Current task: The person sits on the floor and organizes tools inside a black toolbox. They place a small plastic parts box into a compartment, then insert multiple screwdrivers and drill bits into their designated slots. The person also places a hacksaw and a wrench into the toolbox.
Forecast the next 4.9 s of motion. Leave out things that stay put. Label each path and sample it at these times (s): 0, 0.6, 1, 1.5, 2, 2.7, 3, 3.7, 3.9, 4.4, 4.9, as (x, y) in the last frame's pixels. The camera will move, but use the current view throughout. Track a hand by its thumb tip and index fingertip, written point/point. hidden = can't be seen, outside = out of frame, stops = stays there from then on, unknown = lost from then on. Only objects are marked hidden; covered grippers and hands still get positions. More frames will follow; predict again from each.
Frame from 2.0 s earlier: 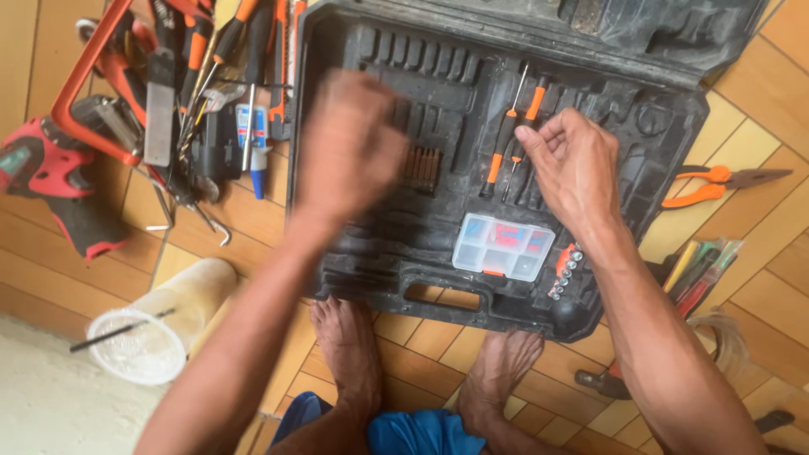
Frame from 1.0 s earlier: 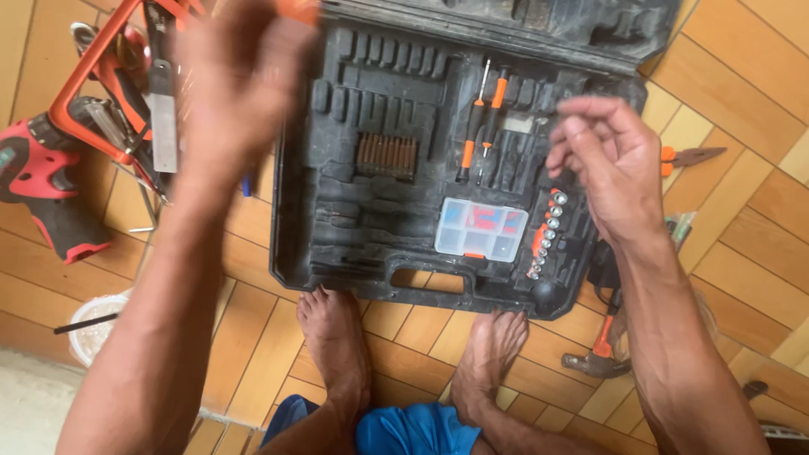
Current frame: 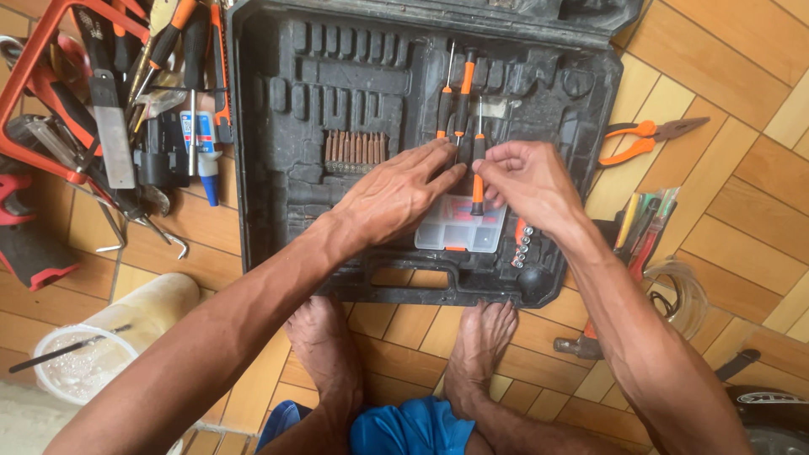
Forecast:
small orange and black precision screwdriver: (479, 161) (480, 124) (482, 137) (481, 155) (474, 139) (477, 118) (476, 117) (470, 123) stops
flat steel blade with black handle: (111, 120) (111, 120) (111, 120) (111, 120) (111, 120) (111, 120) (111, 120) (111, 120) (111, 120) (111, 120) (74, 120)
left hand: (430, 193)/(460, 162) (428, 193)/(466, 159) (429, 196)/(469, 162) (434, 197)/(467, 169) (432, 196)/(472, 169) (420, 196)/(475, 173) (432, 193)/(467, 160) (431, 196)/(462, 171) (344, 177)/(361, 146) (108, 140)/(69, 111) (36, 135)/(17, 106)
right hand: (477, 165)/(482, 167) (473, 132)/(488, 136) (478, 144)/(496, 146) (477, 159)/(496, 162) (470, 146)/(487, 150) (470, 115)/(485, 126) (470, 127)/(485, 126) (470, 149)/(490, 122) (474, 147)/(491, 120) (478, 154)/(482, 135) (483, 155)/(486, 138)

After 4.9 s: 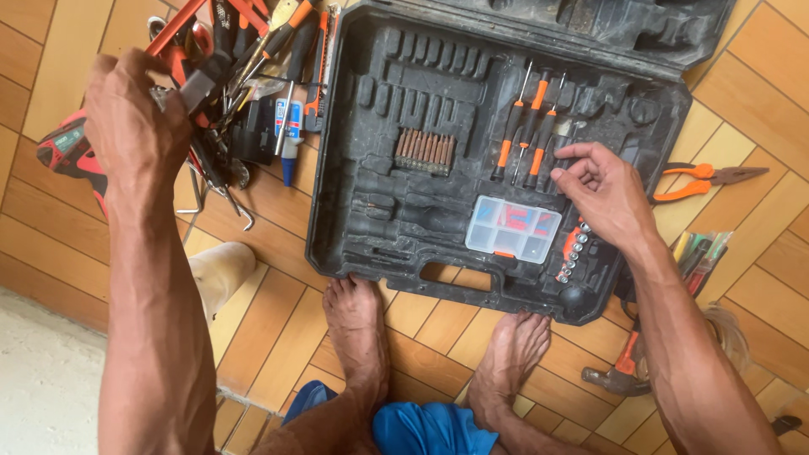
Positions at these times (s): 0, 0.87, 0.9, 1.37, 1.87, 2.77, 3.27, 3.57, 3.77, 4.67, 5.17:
small orange and black precision screwdriver: (277, 40) (277, 40) (277, 40) (277, 40) (393, 68) (611, 119) (619, 108) (591, 115) (587, 115) (584, 136) (579, 128)
flat steel blade with black handle: (197, 91) (204, 77) (207, 74) hidden hidden (224, 69) stops
left hand: (166, 100)/(158, 73) (183, 93)/(143, 73) (188, 93)/(146, 68) (219, 58)/(203, 17) (353, 2)/(334, 10) (523, 162)/(539, 143) (524, 158)/(536, 143) (524, 161)/(536, 141) (537, 192)/(536, 136) (539, 212)/(540, 137) (541, 208)/(571, 139)
right hand: (556, 174)/(560, 158) (558, 176)/(561, 160) (557, 177)/(561, 161) (559, 178)/(562, 161) (599, 160)/(596, 145) (624, 100)/(673, 66) (633, 84)/(661, 68) (599, 87)/(612, 86) (596, 92)/(608, 92) (572, 117)/(606, 73) (574, 125)/(603, 84)

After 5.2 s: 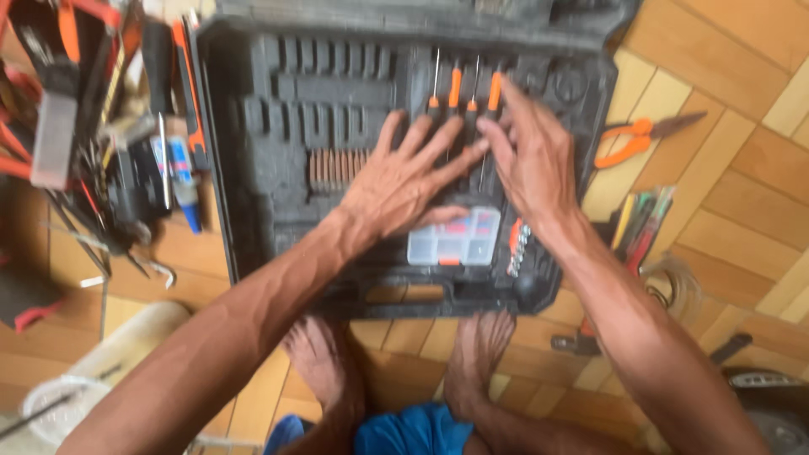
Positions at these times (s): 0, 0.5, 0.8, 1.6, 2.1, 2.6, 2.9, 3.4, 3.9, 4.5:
small orange and black precision screwdriver: (489, 126) (488, 110) (479, 137) stops
black and orange bit-holder screwdriver: (161, 101) (161, 101) (161, 101) (145, 78) (244, 180) (344, 238) (342, 253) (341, 250) stops
left hand: (469, 211)/(485, 136) (462, 205)/(486, 135) (306, 146)/(319, 121) (129, 103)/(123, 89) (213, 216)/(242, 182) (298, 252)/(321, 224) (272, 263)/(294, 242) (260, 268)/(271, 254) (261, 260)/(276, 238) (268, 244)/(280, 236)
right hand: (486, 120)/(507, 73) (478, 128)/(494, 62) (526, 154)/(503, 82) (532, 186)/(528, 138) (460, 225)/(443, 189) (381, 264)/(375, 223) (375, 276)/(369, 242) (379, 271)/(364, 248) (386, 257)/(376, 240) (366, 261)/(370, 249)

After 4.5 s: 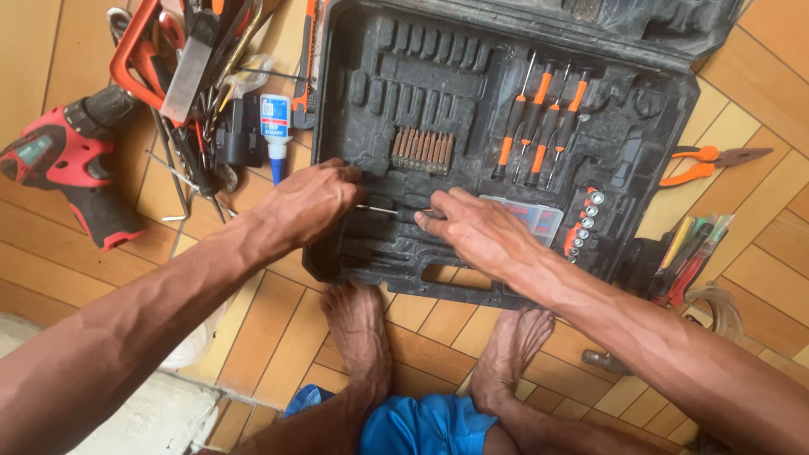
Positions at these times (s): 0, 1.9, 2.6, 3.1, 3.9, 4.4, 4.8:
black and orange Phillips screwdriver: hidden hidden hidden hidden hidden (452, 198) (420, 205)
black and orange flathead screwdriver: hidden hidden hidden hidden hidden (470, 187) (408, 182)
orange hacksaw with black grip: (143, 18) hidden (179, 9) (200, 15) (176, 19) stops
right hand: (429, 230)/(432, 222) (492, 253)/(477, 239) (498, 251)/(482, 232) (495, 244)/(478, 224) (484, 225)/(457, 212) (449, 193)/(423, 167) (425, 222)/(408, 188)

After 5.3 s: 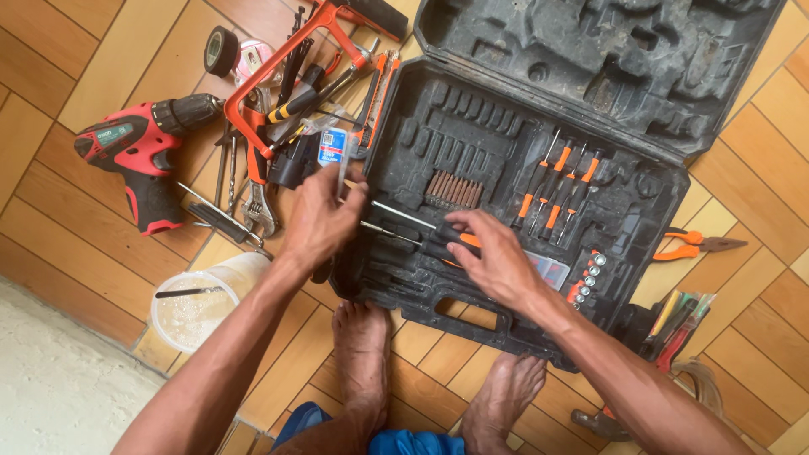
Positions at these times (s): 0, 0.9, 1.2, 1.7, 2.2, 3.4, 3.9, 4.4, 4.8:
black and orange Phillips screwdriver: (441, 231) (416, 211) (423, 223) (422, 222) (422, 223) (430, 230) (423, 226) (416, 221) (416, 221)
black and orange flathead screwdriver: (335, 209) (360, 202) (367, 210) (371, 217) (390, 195) (402, 209) (433, 229) (399, 251) (401, 258)
left hand: (363, 181)/(359, 180) (406, 203)/(400, 174) (384, 212)/(389, 198) (388, 214)/(394, 210) (402, 207)/(397, 196) (438, 210)/(416, 198) (409, 192)/(425, 199) (410, 265)/(442, 245) (365, 265)/(380, 253)
right hand: (448, 246)/(448, 217) (413, 232)/(410, 189) (470, 254)/(468, 234) (489, 251)/(468, 240) (487, 247)/(484, 247) (485, 256)/(469, 238) (454, 268)/(449, 234) (475, 270)/(468, 249) (458, 279)/(453, 267)

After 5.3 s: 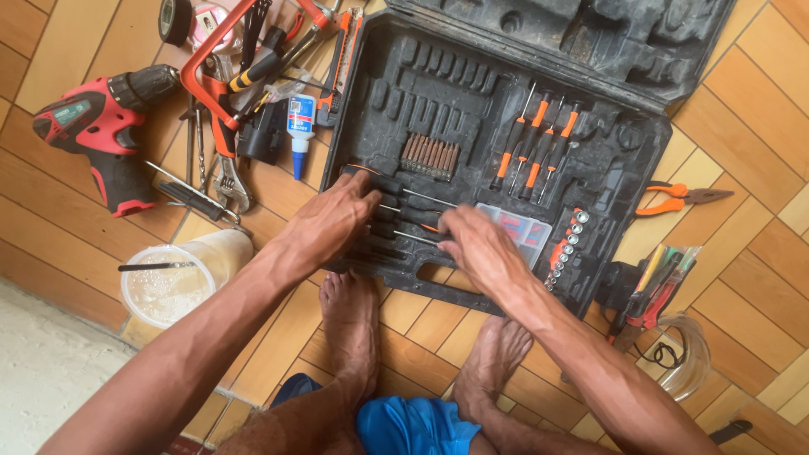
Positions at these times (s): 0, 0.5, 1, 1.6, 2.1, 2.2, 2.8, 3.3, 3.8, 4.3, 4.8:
orange hacksaw with black grip: (222, 29) (222, 29) (222, 29) (222, 29) (222, 29) (222, 29) (222, 29) (222, 29) outside outside outside
left hand: (358, 218)/(373, 196) (356, 220)/(362, 211) (354, 219)/(376, 183) (377, 233)/(405, 145) (384, 232)/(405, 146) (387, 231)/(409, 148) (390, 212)/(406, 157) (205, 44)/(189, 16) (234, 111)/(216, 58) (226, 82)/(204, 46) (233, 71)/(239, 50)
right hand: (442, 248)/(448, 227) (446, 247)/(453, 195) (446, 251)/(459, 197) (437, 249)/(460, 196) (437, 241)/(460, 185) (438, 241)/(458, 185) (435, 229)/(450, 182) (582, 264)/(576, 250) (544, 279)/(536, 264) (564, 282)/(556, 266) (558, 279)/(555, 266)

